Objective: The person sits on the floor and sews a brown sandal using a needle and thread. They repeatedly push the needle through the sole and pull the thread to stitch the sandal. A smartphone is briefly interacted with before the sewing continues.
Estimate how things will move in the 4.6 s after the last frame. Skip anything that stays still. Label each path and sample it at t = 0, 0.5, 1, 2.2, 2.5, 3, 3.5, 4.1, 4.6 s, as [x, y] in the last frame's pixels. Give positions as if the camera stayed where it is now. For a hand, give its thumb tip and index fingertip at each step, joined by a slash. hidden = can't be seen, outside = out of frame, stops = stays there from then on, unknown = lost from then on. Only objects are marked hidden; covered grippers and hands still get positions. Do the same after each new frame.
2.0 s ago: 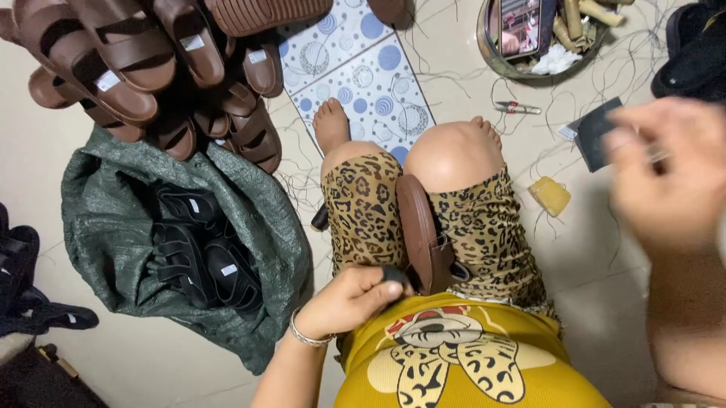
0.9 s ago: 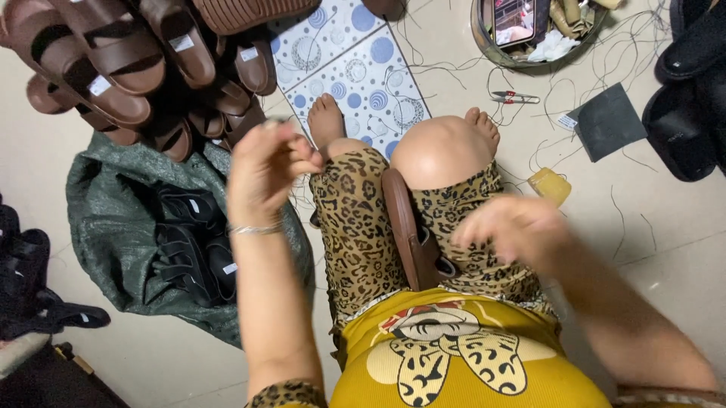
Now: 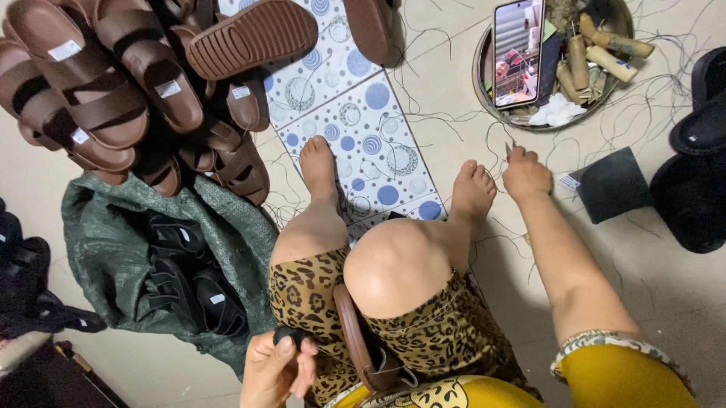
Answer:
red-handled thread snips: [512, 153] [518, 222] hidden [379, 360] [379, 364] [379, 366] [393, 356] [408, 332] [406, 336]
wooden-handled sewing awl: hidden [518, 262] [499, 376] hidden hidden hidden [425, 379] [438, 364] [436, 371]
left hand: [291, 337]/[314, 346] [316, 331]/[334, 334] [347, 398]/[346, 396] [334, 395]/[339, 395] [333, 389]/[338, 391] [334, 391]/[340, 391] [307, 373]/[316, 374] [359, 387]/[359, 385] [385, 395]/[348, 378]
right hand: [511, 169]/[521, 156] [501, 230]/[520, 204] [507, 351]/[485, 310] [378, 371]/[385, 366] [375, 375]/[385, 367] [375, 377]/[384, 365] [386, 363]/[394, 351] [401, 349]/[415, 326] [398, 352]/[412, 331]

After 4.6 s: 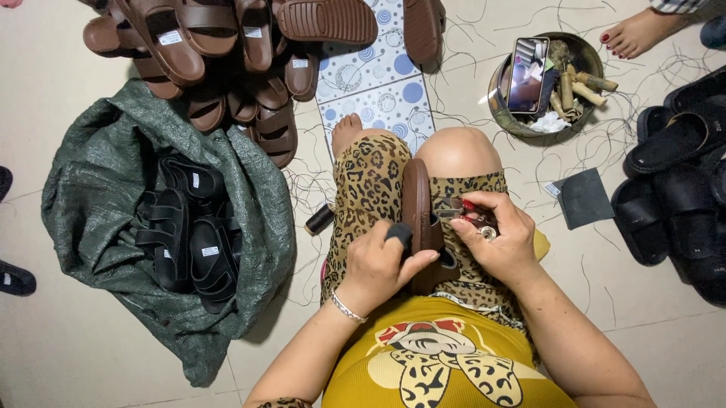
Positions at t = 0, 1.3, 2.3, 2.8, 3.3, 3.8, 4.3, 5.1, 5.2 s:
brown sandal: [423, 224] [435, 230] [435, 231] [434, 238] [406, 185] [430, 187] [440, 181] [434, 175] [434, 174]
red-handled thread snips: [459, 207] [464, 202] [461, 195] [540, 214] [534, 215] [526, 216] [529, 210] stops
wooden-handled sewing awl: [485, 232] hidden hidden [540, 250] [537, 272] [541, 239] [482, 275] [481, 273] [476, 271]
left hand: [435, 259]/[397, 248] [431, 228]/[409, 238] [407, 219]/[408, 227] [468, 163]/[429, 157] [394, 175]/[387, 143] [414, 272]/[404, 233] [437, 286]/[427, 212] [440, 279]/[425, 212] [441, 278]/[424, 210]
right hand: [452, 218]/[468, 198] [464, 224]/[473, 201] [475, 207]/[473, 195] [538, 213]/[538, 213] [533, 241]/[531, 239] [539, 210]/[539, 190] [482, 293]/[454, 266] [502, 288]/[455, 264] [486, 276]/[453, 261]

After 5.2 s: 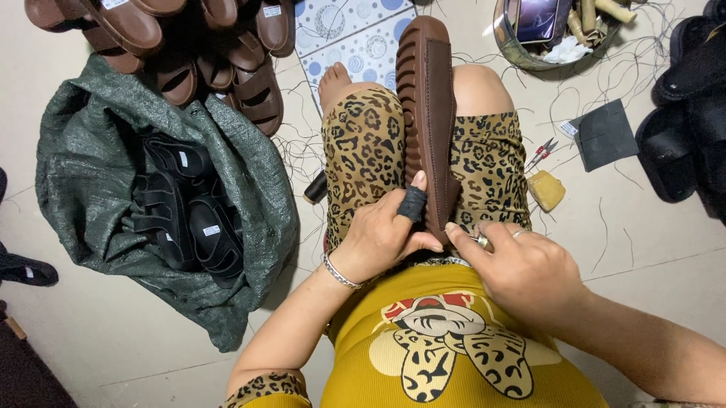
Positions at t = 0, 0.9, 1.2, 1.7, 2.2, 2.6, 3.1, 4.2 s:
brown sandal: [428, 134] [422, 157] [416, 153] [416, 153] [416, 153] [425, 139] [416, 144] [419, 143]
wooden-handled sewing awl: [481, 240] [463, 251] [485, 259] [485, 259] [461, 233] [468, 215] [524, 240] hidden
left hand: [443, 248]/[419, 176] [413, 272]/[410, 216] [361, 389]/[365, 293] [393, 326]/[406, 313] [368, 322]/[376, 285] [414, 224]/[411, 224] [397, 224]/[398, 224] [315, 187]/[305, 175]
right hand: [493, 242]/[455, 229] [444, 249]/[443, 221] [428, 297]/[411, 302] [398, 318]/[359, 263] [489, 220]/[476, 205] [459, 225]/[455, 198] [546, 260]/[518, 231] [660, 184]/[649, 154]

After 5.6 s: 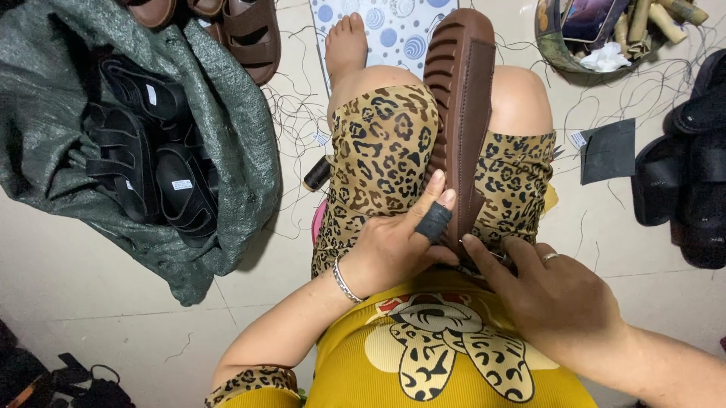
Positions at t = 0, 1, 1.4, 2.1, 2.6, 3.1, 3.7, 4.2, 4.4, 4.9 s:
brown sandal: [459, 134] [460, 150] [452, 154] stops
wooden-handled sewing awl: hidden [485, 251] [547, 263] hidden hidden hidden [502, 290] [565, 227] [592, 200] [498, 250]
left hand: [463, 254]/[447, 193] [442, 264]/[436, 264] [402, 244]/[399, 233] [346, 229]/[347, 205] [427, 262]/[433, 245] [267, 197]/[250, 175] [446, 296]/[440, 258] [415, 294]/[383, 308] [361, 271]/[375, 279] [441, 274]/[436, 182]
right hand: [508, 274]/[472, 241] [503, 268]/[490, 252] [524, 276]/[516, 263] outside [500, 245]/[489, 234] unknown

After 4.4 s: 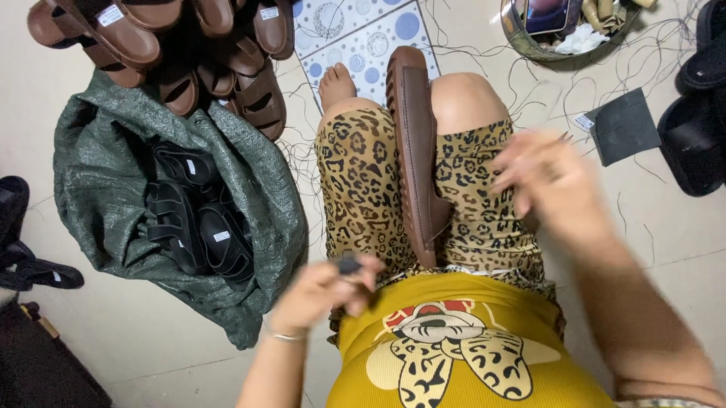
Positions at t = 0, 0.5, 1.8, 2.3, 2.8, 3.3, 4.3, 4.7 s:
brown sandal: [415, 156] [415, 158] [412, 137] [420, 154] stops
wooden-handled sewing awl: [547, 172] [478, 238] [425, 225] [447, 234] [545, 227] [488, 225] hidden hidden
left hand: [352, 277]/[367, 283] [424, 269]/[395, 184] [440, 247]/[404, 184] [415, 243]/[408, 242] [368, 236]/[372, 217] [342, 230]/[341, 215] [276, 220]/[277, 227] [270, 224]/[267, 214]
right hand: [509, 168]/[507, 168] [480, 254]/[445, 236] [431, 227]/[427, 210] [448, 243]/[441, 219] [527, 254]/[506, 234] [476, 239]/[496, 235] [515, 229]/[521, 236] [716, 137]/[715, 124]

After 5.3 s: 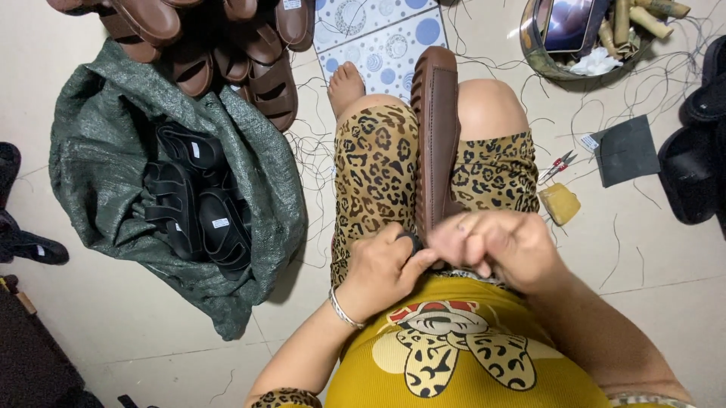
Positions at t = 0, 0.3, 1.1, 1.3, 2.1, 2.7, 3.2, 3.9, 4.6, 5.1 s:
brown sandal: [436, 153] [435, 161] [439, 144] [435, 135] [432, 151] stops
wooden-handled sewing awl: hidden [608, 165] [494, 232] [442, 224] [546, 228] [517, 224] [447, 254] [545, 212] [514, 217] [491, 221]
left hand: [437, 258]/[403, 265] [360, 253]/[379, 252] [450, 248]/[428, 185] [446, 244]/[421, 182] [402, 226]/[399, 202] [460, 264]/[437, 283] [402, 254]/[407, 244] [385, 242]/[381, 234] [412, 271]/[402, 280] [433, 251]/[412, 176]
right hand: [489, 236]/[463, 274] [570, 161]/[575, 139] [511, 253]/[471, 231] [447, 226]/[457, 230] [535, 256]/[510, 225] [485, 235]/[481, 239] [438, 238]/[432, 239] [516, 204]/[513, 168] [515, 182]/[527, 211] [504, 245]/[462, 225]

